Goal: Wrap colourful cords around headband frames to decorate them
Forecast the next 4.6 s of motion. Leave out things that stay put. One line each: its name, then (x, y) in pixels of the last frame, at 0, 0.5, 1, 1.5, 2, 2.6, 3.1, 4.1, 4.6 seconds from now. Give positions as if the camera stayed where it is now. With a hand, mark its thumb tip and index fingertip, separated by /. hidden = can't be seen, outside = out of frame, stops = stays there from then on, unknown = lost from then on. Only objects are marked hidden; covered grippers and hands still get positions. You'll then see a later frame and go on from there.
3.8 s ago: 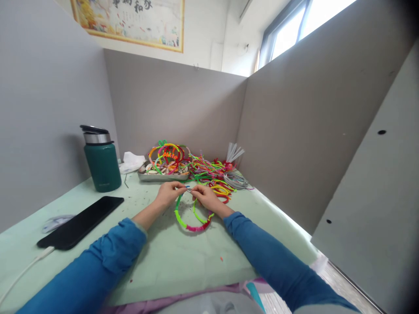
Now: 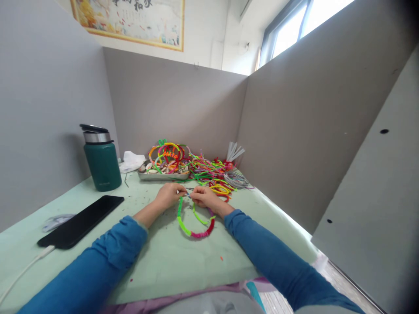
left hand: (186, 193)/(187, 193) (187, 191)/(189, 192) (194, 197)/(191, 198) (192, 197)/(189, 199) (190, 191)/(190, 198) (192, 199)/(190, 201) (187, 198)/(187, 202) (184, 192)/(184, 194) (188, 192)/(188, 195)

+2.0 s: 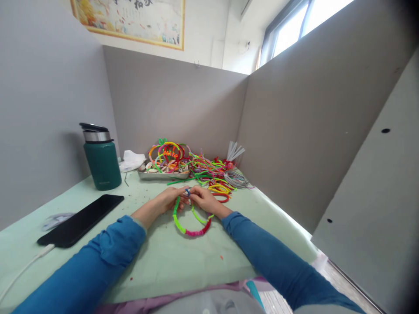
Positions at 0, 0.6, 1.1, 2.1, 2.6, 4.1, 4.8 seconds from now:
left hand: (190, 190)/(190, 197) (192, 198)/(189, 200) (187, 197)/(187, 201) (184, 191)/(184, 193) (187, 191)/(188, 194) (182, 193)/(184, 195) (184, 194)/(185, 194)

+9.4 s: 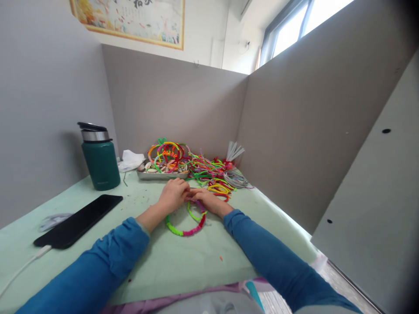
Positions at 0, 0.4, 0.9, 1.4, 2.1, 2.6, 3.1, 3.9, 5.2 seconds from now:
multicoloured cord-wrapped headband: (188, 233) (188, 233) (189, 237) (192, 240) (191, 231) (193, 231) (206, 228) (198, 235) (192, 230)
left hand: (189, 192)/(188, 192) (188, 192)/(187, 193) (190, 193)/(187, 194) (187, 201)/(185, 199) (186, 195)/(185, 195) stops
right hand: (194, 201)/(186, 199) (194, 200)/(184, 193) (190, 194)/(191, 196) (198, 190)/(194, 187) (190, 195)/(190, 198) (190, 194)/(190, 198) (193, 194)/(193, 198) (190, 197)/(191, 201) (189, 196)/(188, 197)

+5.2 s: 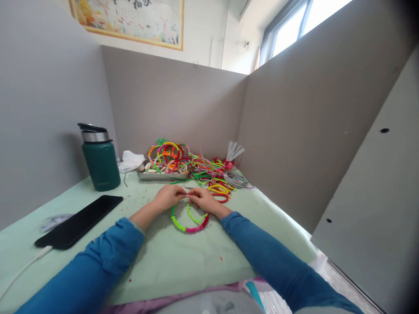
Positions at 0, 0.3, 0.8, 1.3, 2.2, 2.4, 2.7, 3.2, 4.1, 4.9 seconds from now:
multicoloured cord-wrapped headband: (191, 230) (190, 222) (194, 223) (194, 224) (195, 221) (195, 221) (195, 223) (196, 217) (199, 186) (186, 167)
left hand: (187, 196)/(187, 197) (181, 191)/(180, 193) (183, 193)/(180, 194) (182, 192)/(180, 193) (182, 193)/(182, 193) (182, 192)/(181, 195) (181, 195)/(180, 196) (174, 192)/(177, 193) (177, 187)/(173, 188) (179, 188)/(176, 190)
right hand: (189, 196)/(187, 198) (193, 192)/(191, 191) (195, 191)/(192, 191) (195, 191)/(191, 191) (196, 189)/(195, 191) (196, 190)/(194, 191) (197, 191)/(194, 192) (197, 188)/(196, 191) (199, 184)/(196, 186) (195, 188)/(194, 194)

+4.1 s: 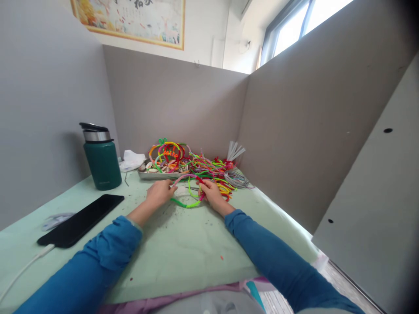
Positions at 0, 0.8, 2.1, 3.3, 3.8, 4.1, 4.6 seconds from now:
multicoloured cord-wrapped headband: (200, 186) (187, 167) (186, 169) (187, 172) (189, 167) stops
left hand: (177, 187)/(173, 187) (179, 187)/(176, 189) (179, 187)/(177, 190) (178, 188)/(176, 191) (181, 183)/(178, 186) (185, 186)/(181, 190) (184, 188)/(178, 190)
right hand: (199, 184)/(197, 185) (195, 187)/(194, 193) (195, 189)/(197, 197) (197, 187)/(199, 195) (199, 186)/(201, 192) (199, 185)/(202, 189) (197, 187)/(198, 191)

